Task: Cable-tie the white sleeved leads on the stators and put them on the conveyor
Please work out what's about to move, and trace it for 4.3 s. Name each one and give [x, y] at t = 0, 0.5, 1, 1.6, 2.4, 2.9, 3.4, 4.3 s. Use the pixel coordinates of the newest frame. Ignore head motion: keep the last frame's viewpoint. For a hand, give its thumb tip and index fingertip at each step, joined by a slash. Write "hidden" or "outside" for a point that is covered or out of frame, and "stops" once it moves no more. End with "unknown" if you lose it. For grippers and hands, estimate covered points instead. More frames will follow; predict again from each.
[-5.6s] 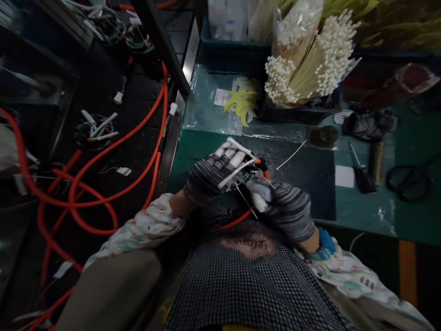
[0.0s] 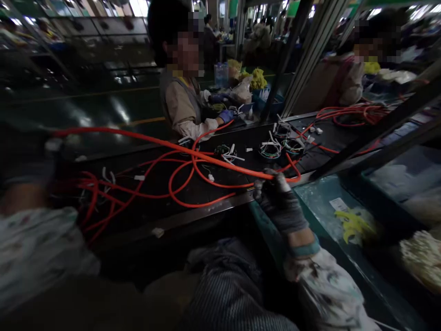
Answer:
stator with white sleeved leads and orange cable: [223, 154] [223, 154] [218, 156] [226, 169] [335, 261] [309, 255] [320, 271] [345, 281]
right hand: [279, 172]/[270, 172] [219, 177]/[217, 186] [213, 164]/[213, 151] [217, 160]/[228, 162] [321, 269]/[325, 276] [317, 279]/[302, 270] [336, 327]/[330, 313] [339, 314]/[332, 307]

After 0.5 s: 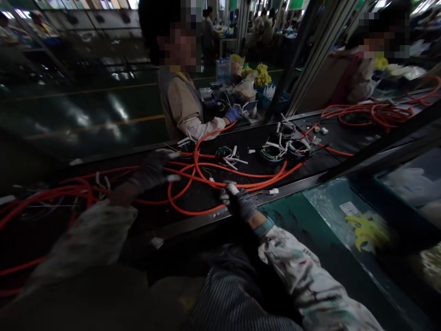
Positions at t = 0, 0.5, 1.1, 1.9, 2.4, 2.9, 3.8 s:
stator with white sleeved leads and orange cable: [225, 156] [222, 158] [233, 172] [350, 272] [324, 265] [335, 283] [367, 298]
right hand: [225, 182]/[223, 190] [217, 166]/[216, 152] [222, 162]/[233, 165] [334, 278]/[337, 285] [329, 290]/[314, 279] outside/[344, 325] outside/[350, 323]

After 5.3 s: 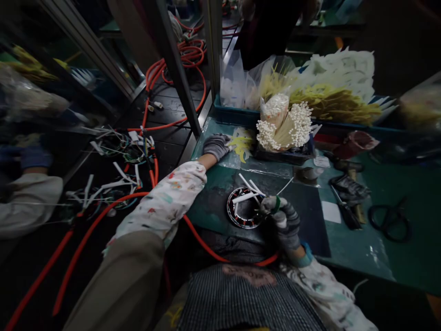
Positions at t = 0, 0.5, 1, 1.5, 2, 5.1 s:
stator with white sleeved leads and orange cable: [245, 207] [234, 200] [236, 198] [232, 198] [237, 205] [266, 214]
yellow insulating strip: [233, 144] [232, 133] [243, 213] hidden hidden hidden
left hand: [232, 147]/[229, 143] [224, 139]/[227, 135] [231, 219]/[243, 213] [222, 195]/[217, 186] [225, 208]/[234, 187] [252, 223]/[270, 198]
right hand: [274, 209]/[267, 205] [271, 189]/[257, 184] [270, 200]/[260, 193] [229, 210]/[225, 203] [232, 220]/[224, 212] [264, 223]/[264, 200]

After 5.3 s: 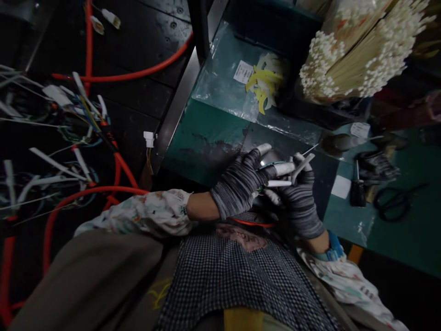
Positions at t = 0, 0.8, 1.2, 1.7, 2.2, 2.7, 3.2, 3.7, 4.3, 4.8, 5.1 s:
stator with white sleeved leads and orange cable: [274, 179] [242, 149] [238, 145] [240, 146] [241, 146] [239, 147] [242, 148] [242, 147] [242, 146] [236, 142] [236, 142]
white cable tie: hidden hidden hidden [318, 147] [251, 176] [245, 164] [249, 164] [250, 165] [256, 154] [260, 144] [263, 138]
left hand: [258, 185]/[291, 162] [232, 153]/[239, 133] [229, 167]/[240, 157] [241, 170]/[243, 160] [244, 170]/[242, 161] [244, 168]/[243, 161] [247, 168]/[242, 164] [244, 168]/[245, 163] [229, 158]/[239, 160] [223, 159]/[228, 155] [235, 159]/[230, 153]
right hand: [265, 187]/[266, 167] [247, 143]/[244, 134] [334, 100]/[344, 89] [381, 125]/[374, 128] [260, 190]/[253, 191] [240, 150]/[240, 148] [253, 155]/[250, 153] [248, 173]/[247, 170] [265, 135]/[271, 118] [254, 112]/[254, 97] [306, 57]/[314, 42]

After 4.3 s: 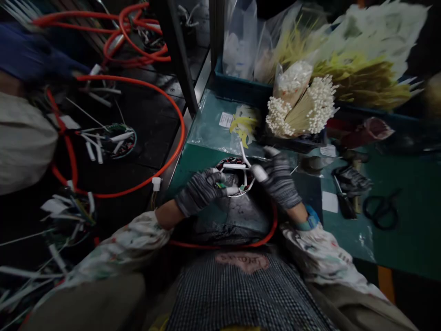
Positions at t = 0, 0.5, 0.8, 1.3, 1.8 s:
white cable tie: [247, 183] [249, 174] [251, 168] [253, 165] [255, 163]
white cable tie: hidden hidden hidden [280, 112] [246, 196]
left hand: [224, 189]/[234, 190] [219, 191]/[223, 187] [230, 188]/[225, 184] [232, 193]/[228, 187] [232, 194]/[228, 189]
right hand: [251, 167]/[253, 153] [239, 150]/[237, 138] [268, 111]/[271, 102] [282, 105]/[283, 107] [285, 184]/[289, 191]

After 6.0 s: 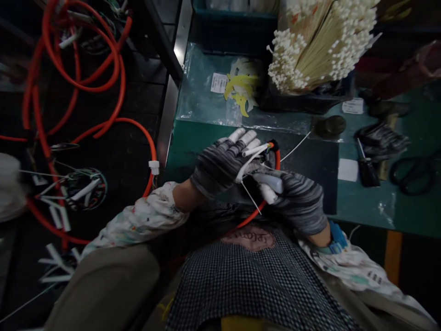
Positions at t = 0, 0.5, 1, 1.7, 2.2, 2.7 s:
stator with white sleeved leads and orange cable: [252, 165] [257, 156] [256, 152] [247, 152] [239, 162] [243, 158]
white cable tie: hidden [264, 189] [265, 186] [268, 178] [259, 182] [250, 187]
white cable tie: [250, 196] hidden hidden [237, 192] [227, 200] [229, 195]
left hand: [252, 163]/[261, 144] [274, 138]/[272, 132] [279, 131]/[271, 129] [248, 165]/[259, 129] [244, 163]/[247, 144] [237, 173]/[257, 149]
right hand: [259, 183]/[258, 176] [269, 169]/[270, 162] [278, 167]/[277, 159] [289, 157]/[284, 153] [239, 183]/[241, 179] [371, 133]/[370, 137]

